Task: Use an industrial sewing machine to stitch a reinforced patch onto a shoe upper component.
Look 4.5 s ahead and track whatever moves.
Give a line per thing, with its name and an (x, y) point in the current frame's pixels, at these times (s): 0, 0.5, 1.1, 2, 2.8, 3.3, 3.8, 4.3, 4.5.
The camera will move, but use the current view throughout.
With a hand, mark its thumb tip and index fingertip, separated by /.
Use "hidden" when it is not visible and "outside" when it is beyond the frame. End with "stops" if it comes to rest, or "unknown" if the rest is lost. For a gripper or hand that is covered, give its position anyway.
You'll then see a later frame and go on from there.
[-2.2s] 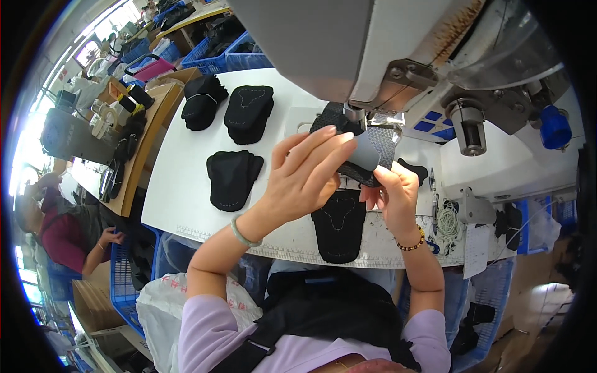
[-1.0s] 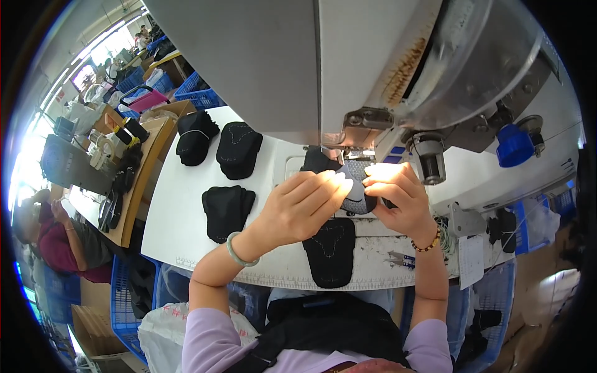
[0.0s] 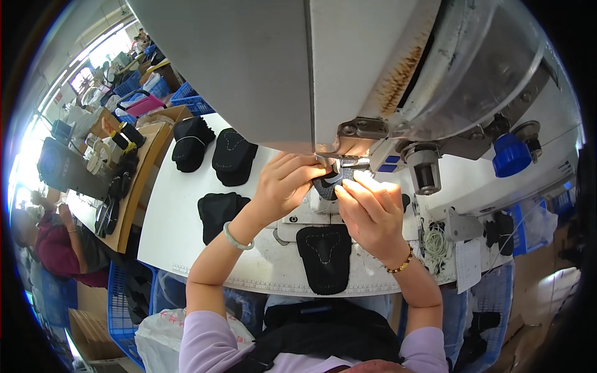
black shoe upper with reinforcement patch: (331, 177) (330, 175) (335, 176) (338, 172) (334, 196) (339, 195) (336, 187) (331, 181) (329, 177)
left hand: (312, 176)/(323, 169) (309, 172)/(319, 167) (309, 181)/(324, 174) (314, 192)/(329, 176) (307, 209)/(329, 183) (312, 214)/(331, 181) (306, 203)/(328, 173) (312, 182)/(324, 161) (313, 179)/(322, 158)
right hand: (343, 200)/(340, 193) (343, 196)/(341, 183) (344, 198)/(343, 188) (350, 196)/(349, 184) (341, 214)/(344, 206) (351, 215)/(356, 210) (352, 211)/(350, 206) (351, 201)/(345, 190) (347, 199)/(342, 186)

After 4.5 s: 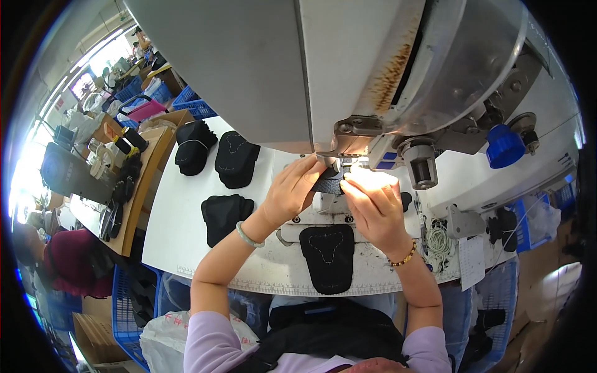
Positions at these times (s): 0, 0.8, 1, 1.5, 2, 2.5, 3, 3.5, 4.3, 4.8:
black shoe upper with reinforcement patch: (330, 177) (317, 172) (316, 174) (313, 174) (315, 189) (322, 189) (333, 203) (346, 202) (335, 187) (336, 188)
left hand: (315, 179)/(323, 158) (316, 150)/(320, 141) (312, 155)/(324, 149) (312, 154)/(326, 159) (315, 174)/(324, 167) (312, 178)/(320, 170) (323, 191)/(330, 184) (335, 196)/(339, 188) (321, 164)/(324, 155) (318, 161)/(325, 160)
right hand: (348, 198)/(343, 186) (350, 191)/(348, 180) (351, 191)/(348, 180) (350, 191)/(347, 176) (344, 205)/(338, 191) (353, 208)/(341, 200) (357, 211)/(355, 191) (366, 203)/(368, 187) (363, 206)/(354, 191) (372, 201)/(370, 190)

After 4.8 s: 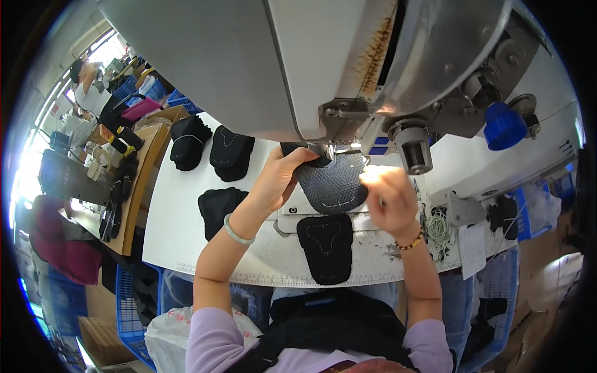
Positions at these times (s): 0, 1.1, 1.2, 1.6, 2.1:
black shoe upper with reinforcement patch: (328, 174) (204, 224) stops
small black reinforcement patch: hidden (391, 191) (391, 191) (329, 234) (337, 227)
left hand: (311, 148)/(318, 147) (226, 199)/(203, 191) (243, 197)/(227, 182) (321, 228)/(317, 206) (326, 218)/(324, 211)
right hand: (368, 187)/(364, 176) (396, 191)/(402, 189) (398, 188)/(404, 189) (334, 246)/(337, 244) (338, 241)/(341, 238)

